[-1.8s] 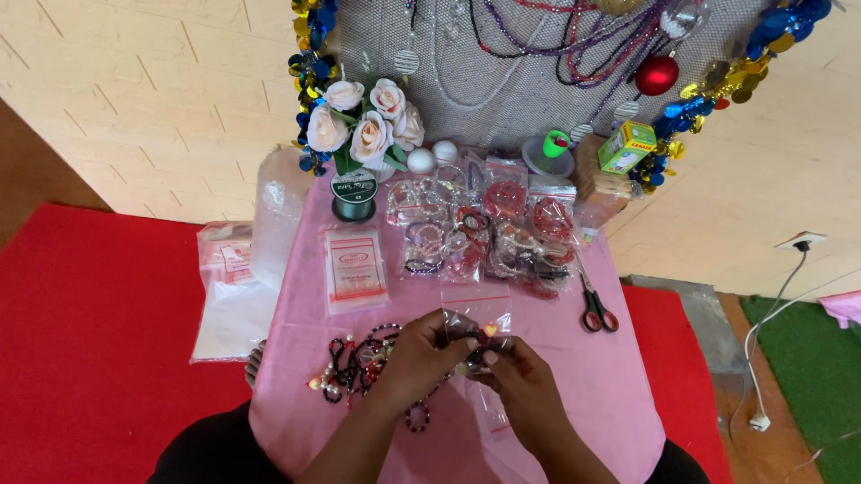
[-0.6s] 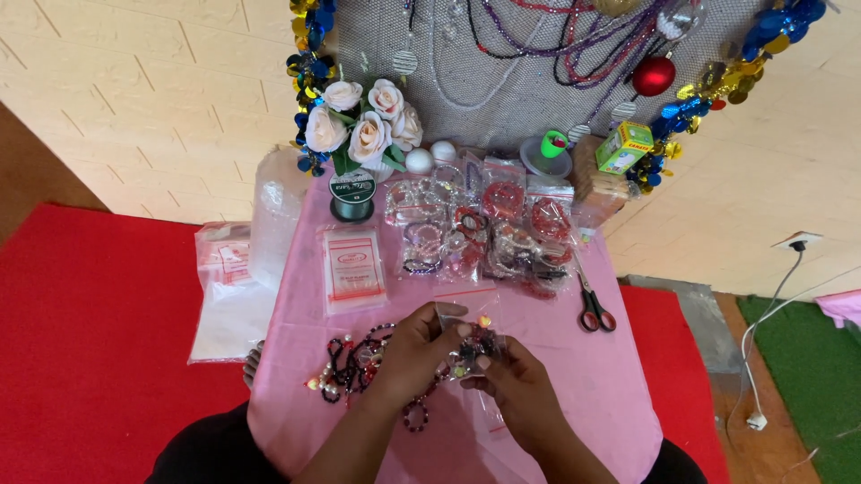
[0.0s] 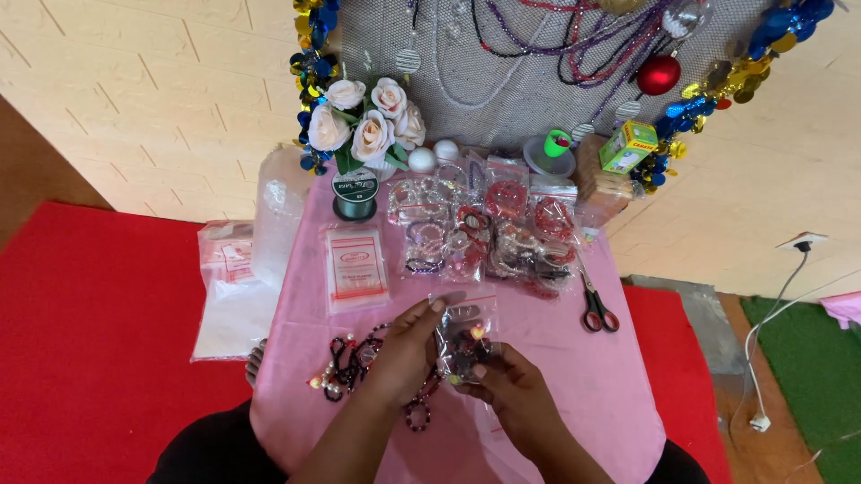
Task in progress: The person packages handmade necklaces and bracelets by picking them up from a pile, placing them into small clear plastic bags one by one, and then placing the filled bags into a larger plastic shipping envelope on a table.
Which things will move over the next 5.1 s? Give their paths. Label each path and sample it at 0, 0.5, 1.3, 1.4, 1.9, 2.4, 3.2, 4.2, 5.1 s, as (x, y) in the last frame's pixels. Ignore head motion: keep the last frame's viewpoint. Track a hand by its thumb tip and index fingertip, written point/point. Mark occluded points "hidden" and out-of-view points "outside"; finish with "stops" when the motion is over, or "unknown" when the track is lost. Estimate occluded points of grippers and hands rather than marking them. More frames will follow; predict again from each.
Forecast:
small clear bag with dark beaded necklace: (465, 340) (463, 334) (499, 313) (506, 299) (452, 302) (452, 304) (465, 297) (523, 327) (605, 303)
left hand: (438, 303)/(464, 296) (424, 296)/(453, 279) (430, 298)/(448, 290) (452, 316)/(468, 302) (415, 297)/(474, 295) (408, 296)/(476, 302) (420, 300)/(480, 296) (442, 308)/(452, 289) (438, 312)/(450, 302)
right hand: (480, 370)/(470, 351) (483, 365)/(475, 349) (518, 334)/(512, 321) (519, 332)/(515, 318) (466, 383)/(460, 346) (459, 383)/(457, 336) (445, 368)/(452, 308) (545, 326)/(540, 322) (625, 299)/(615, 297)

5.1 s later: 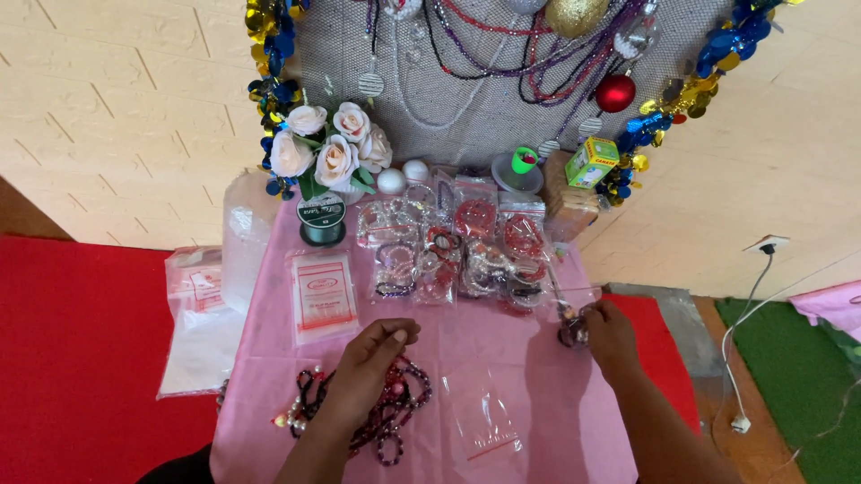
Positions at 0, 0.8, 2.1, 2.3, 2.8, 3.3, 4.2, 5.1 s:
small clear bag with dark beaded necklace: (574, 317) (549, 399) (569, 287) (557, 288) stops
scissors with black and red handles: (560, 298) (567, 378) (514, 391) stops
red-labelled pack of zip bags: (323, 296) (323, 296) (323, 296) (323, 296) (323, 296) (323, 296) (318, 300) (378, 316)
left hand: (401, 338)/(415, 326) (407, 343)/(419, 332) (403, 342)/(417, 332) (392, 330)/(409, 320) (386, 353)/(389, 334) (340, 314)/(320, 288) (314, 325)/(281, 297) (375, 328)/(319, 258)
right hand: (593, 313)/(585, 311) (572, 413)/(558, 409) (556, 323)/(559, 295) (559, 314)/(578, 291) (569, 351)/(567, 341) (553, 363)/(551, 355) (475, 415)/(477, 373) (480, 422)/(480, 381)

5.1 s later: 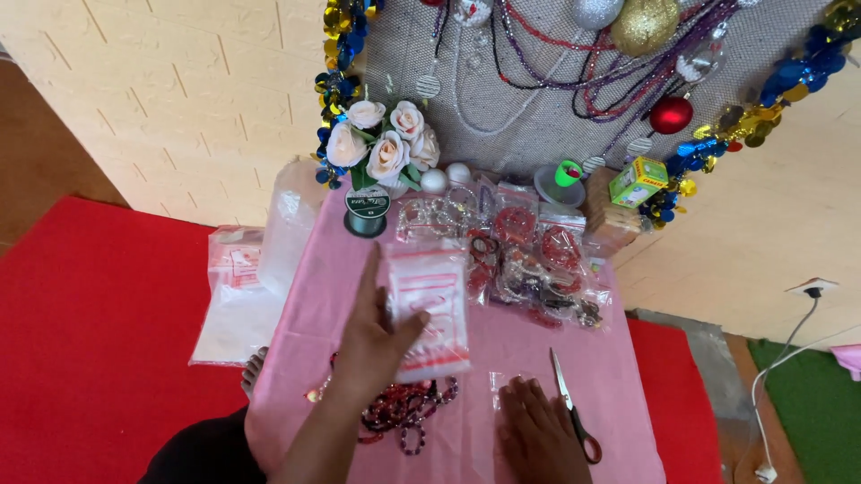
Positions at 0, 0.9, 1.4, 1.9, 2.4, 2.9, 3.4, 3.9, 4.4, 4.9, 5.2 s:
red-labelled pack of zip bags: (428, 309) (505, 411) (491, 416) stops
empty small clear zip bag: (500, 393) hidden hidden (531, 376) (501, 358) (373, 310) (325, 303) (319, 315) stops
red beaded necklace: (404, 399) (404, 399) (404, 399) (404, 399) (404, 399) (404, 399) (382, 373) (394, 378) (434, 336) (448, 338) (446, 341)
left hand: (421, 321)/(376, 249) (492, 419)/(507, 367) (461, 401)/(485, 358) (491, 397)/(496, 349) (474, 373)/(476, 375) (390, 321)/(392, 319) (354, 302)/(355, 303) (414, 349)/(420, 339) (426, 367)/(439, 359) (423, 354)/(441, 341) (416, 334)/(427, 333)
right hand: (504, 431)/(507, 390) (538, 427)/(539, 403) (565, 414)/(565, 391) (562, 396)/(541, 384) (533, 358)/(514, 349) (461, 358)/(447, 345) (402, 390)/(401, 373) (430, 370)/(426, 359) (470, 331)/(468, 320) (513, 310)/(497, 296) (509, 318)/(488, 312)

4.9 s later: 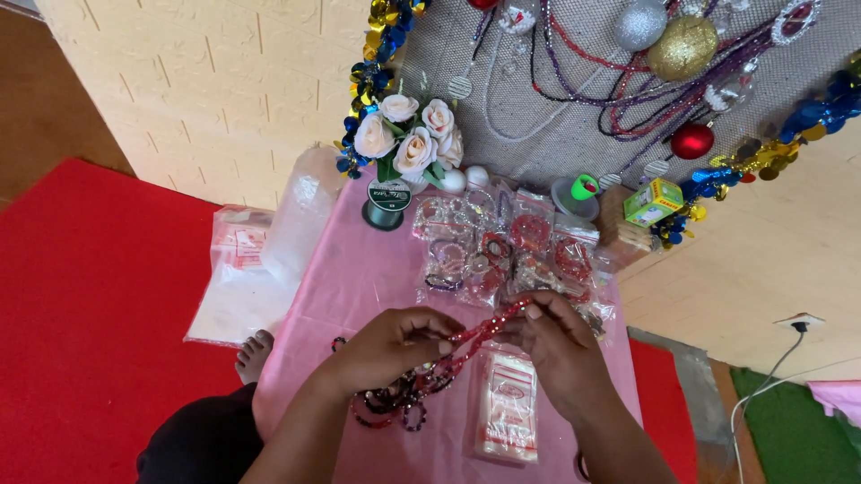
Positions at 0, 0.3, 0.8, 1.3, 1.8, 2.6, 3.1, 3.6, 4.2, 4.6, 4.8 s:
red beaded necklace: (482, 333) (483, 336) (467, 346) (452, 328) (485, 329) (564, 317) (578, 336) (527, 353) (507, 340) (535, 347) (570, 331)
left hand: (442, 349)/(459, 338) (439, 328)/(449, 328) (437, 316)/(463, 308) (427, 295)/(465, 272) (444, 309)/(449, 261) (498, 410)/(512, 387) (443, 410)/(499, 323) (445, 404)/(509, 328) (459, 381)/(501, 321) (485, 389)/(511, 331) (482, 385)/(507, 339)
right hand: (532, 312)/(517, 298) (528, 320)/(508, 313) (506, 344)/(480, 339) (458, 380)/(451, 346) (543, 329)/(531, 323) (685, 250)/(672, 242) (676, 284)/(670, 274) (563, 336)/(550, 330) (493, 382)/(485, 366) (574, 350)/(567, 329) (653, 307)/(646, 284)

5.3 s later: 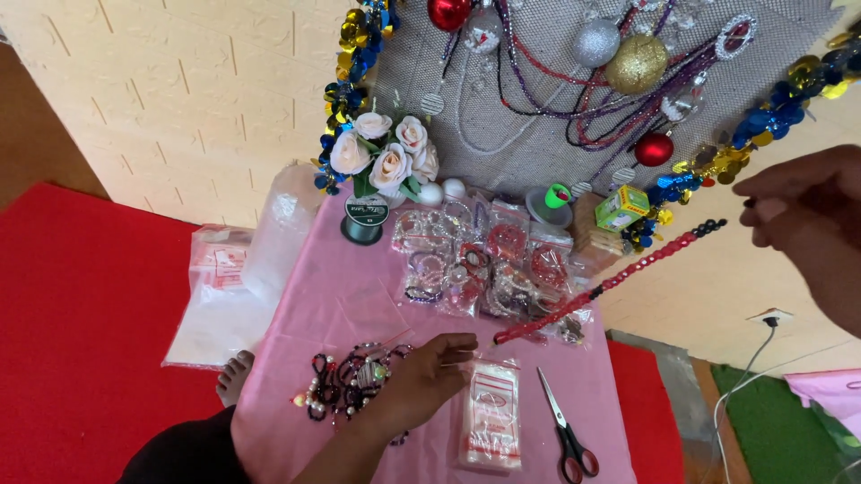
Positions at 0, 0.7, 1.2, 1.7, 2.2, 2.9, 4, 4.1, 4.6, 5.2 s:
red beaded necklace: (599, 289) (615, 307) (567, 302) (554, 306) (545, 318) (551, 405) (524, 367) (522, 366) (512, 371) (516, 371)
left hand: (462, 380)/(474, 343) (474, 416)/(487, 396) (495, 429)/(491, 417) (483, 434)/(485, 427) (487, 429)/(490, 409) (476, 438)/(507, 392) (473, 404)/(482, 400) (457, 390)/(468, 386) (468, 394)/(473, 380) (475, 410)/(473, 404)
right hand: (780, 214)/(762, 189) (800, 191)/(780, 178) (680, 245)/(670, 232) (642, 256)/(631, 243) (632, 280)/(624, 269) (624, 421)/(597, 412) (525, 339)/(521, 331) (512, 350)/(511, 342) (493, 423)/(492, 412) (489, 443)/(488, 429)

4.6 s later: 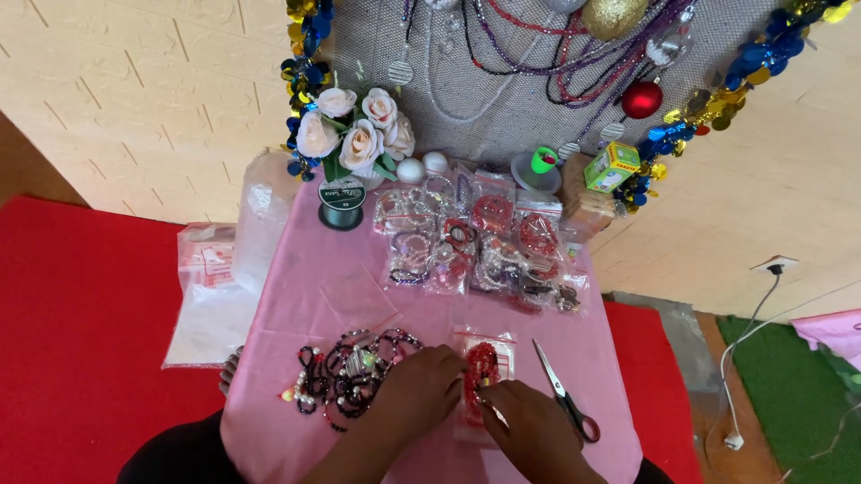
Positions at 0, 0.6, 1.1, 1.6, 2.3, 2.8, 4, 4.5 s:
empty small clear zip bag: (357, 298) (357, 298) (357, 298) (357, 298) (372, 304) (455, 340) (450, 335) (479, 341)
black necklace with striped round pendant: (358, 364) (358, 364) (358, 364) (358, 364) (358, 364) (358, 364) (368, 356) (372, 314)
left hand: (457, 384)/(462, 368) (466, 400)/(464, 393) (470, 398)/(467, 393) (378, 333)/(368, 312) (377, 312)/(369, 314) (448, 352)/(448, 354) (363, 378)/(373, 350) (364, 312)/(365, 301)
right hand: (486, 411)/(484, 399) (484, 430)/(482, 416) (492, 434)/(489, 417) (522, 426)/(523, 413) (546, 415)/(539, 408) (485, 392)/(478, 383) (483, 370)/(477, 372) (504, 371)/(497, 371)

